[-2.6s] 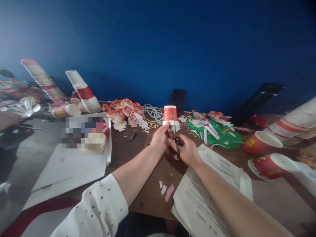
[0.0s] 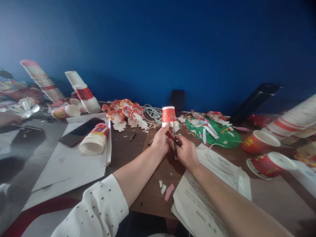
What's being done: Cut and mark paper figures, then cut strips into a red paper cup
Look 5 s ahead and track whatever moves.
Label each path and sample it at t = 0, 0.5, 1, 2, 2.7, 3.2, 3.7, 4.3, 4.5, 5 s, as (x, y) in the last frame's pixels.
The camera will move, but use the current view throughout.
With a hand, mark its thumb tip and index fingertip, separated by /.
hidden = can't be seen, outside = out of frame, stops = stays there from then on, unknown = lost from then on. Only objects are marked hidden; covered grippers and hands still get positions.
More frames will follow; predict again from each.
red and white paper cup: (169, 117) (172, 118) (175, 120) (177, 120) stops
black-handled scissors: (175, 140) (177, 137) (178, 137) (180, 135) (182, 135) stops
left hand: (168, 122)/(170, 127) (171, 125)/(173, 130) (173, 126)/(173, 131) (176, 127)/(178, 131) (176, 127)/(177, 133) (176, 127)/(177, 132) (173, 126)/(176, 132) stops
right hand: (171, 140)/(171, 141) (173, 139)/(173, 139) (173, 138)/(174, 138) (174, 137)/(175, 137) (174, 134)/(175, 137) (174, 133)/(176, 138) (174, 133)/(176, 138) stops

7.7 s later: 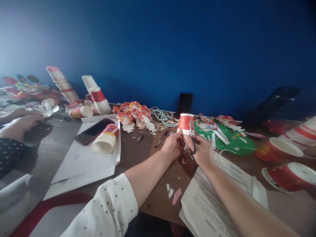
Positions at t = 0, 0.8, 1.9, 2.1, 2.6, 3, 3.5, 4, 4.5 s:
red and white paper cup: (186, 124) (188, 123) (182, 120) stops
black-handled scissors: (192, 137) (193, 137) (188, 141) (185, 143) stops
left hand: (181, 130)/(183, 134) (182, 131)/(182, 134) (177, 127)/(178, 131) (176, 126)/(177, 130) (176, 126)/(177, 130) (178, 128)/(180, 132) stops
right hand: (185, 135)/(187, 143) (184, 135)/(185, 138) (180, 141)/(181, 142) (179, 143)/(181, 143) (177, 145)/(178, 143) (178, 143)/(179, 143) (178, 143)/(179, 143) (178, 143)/(179, 144) (179, 143)/(181, 147)

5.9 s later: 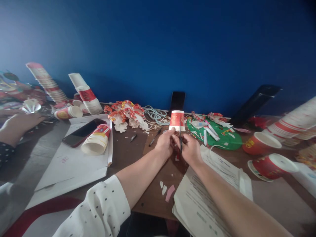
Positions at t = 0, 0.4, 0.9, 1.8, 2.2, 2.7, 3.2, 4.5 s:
red and white paper cup: (177, 120) (179, 122) (179, 123) (177, 119) (173, 116) (174, 116) (174, 116) (178, 119)
left hand: (174, 129)/(176, 133) (177, 130)/(177, 133) (176, 131)/(176, 135) (171, 125)/(171, 129) (169, 123)/(169, 127) (170, 124)/(171, 128) (170, 124)/(172, 128) (174, 126)/(175, 131)
right hand: (173, 137)/(175, 141) (175, 134)/(178, 141) (177, 131)/(180, 144) (174, 136)/(177, 137) (170, 142)/(173, 140) (171, 141)/(173, 140) (171, 141)/(173, 142) (172, 138)/(174, 138)

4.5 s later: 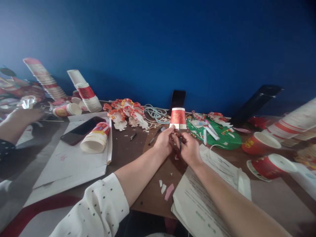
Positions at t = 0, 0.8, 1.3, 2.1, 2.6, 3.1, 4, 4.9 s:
red and white paper cup: (178, 118) (179, 120) (179, 121) (179, 120) (177, 120) (171, 114) stops
black-handled scissors: (180, 137) (182, 135) (184, 134) (184, 134) (186, 134) (177, 139) stops
left hand: (174, 126)/(175, 131) (177, 127)/(177, 131) (178, 128)/(177, 133) (173, 126)/(175, 133) (174, 126)/(174, 130) (167, 121)/(168, 124) (170, 122)/(171, 126) (169, 124)/(171, 126)
right hand: (173, 137)/(174, 137) (174, 134)/(175, 136) (176, 130)/(179, 140) (176, 131)/(180, 140) (178, 132)/(183, 142) (170, 140)/(173, 142) stops

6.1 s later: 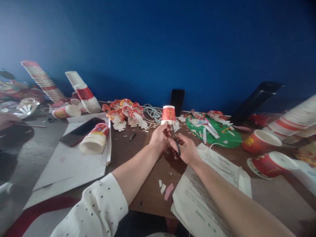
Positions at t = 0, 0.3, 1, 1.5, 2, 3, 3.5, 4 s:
red and white paper cup: (168, 115) (172, 117) (177, 119) stops
black-handled scissors: (176, 140) (179, 138) (180, 135) (180, 136) (181, 136) (181, 135) (182, 135) (183, 135)
left hand: (167, 122)/(169, 125) (170, 124)/(172, 128) (174, 127)/(175, 132) (173, 126)/(176, 134) (175, 128)/(176, 132) (173, 124)/(175, 132) (175, 127)/(175, 132) (174, 127)/(175, 131)
right hand: (168, 141)/(172, 143) (170, 138)/(173, 141) (172, 136)/(174, 138) (171, 136)/(173, 138) (173, 135)/(176, 140) (173, 135)/(173, 137) (174, 133)/(176, 140) (175, 131)/(179, 142)

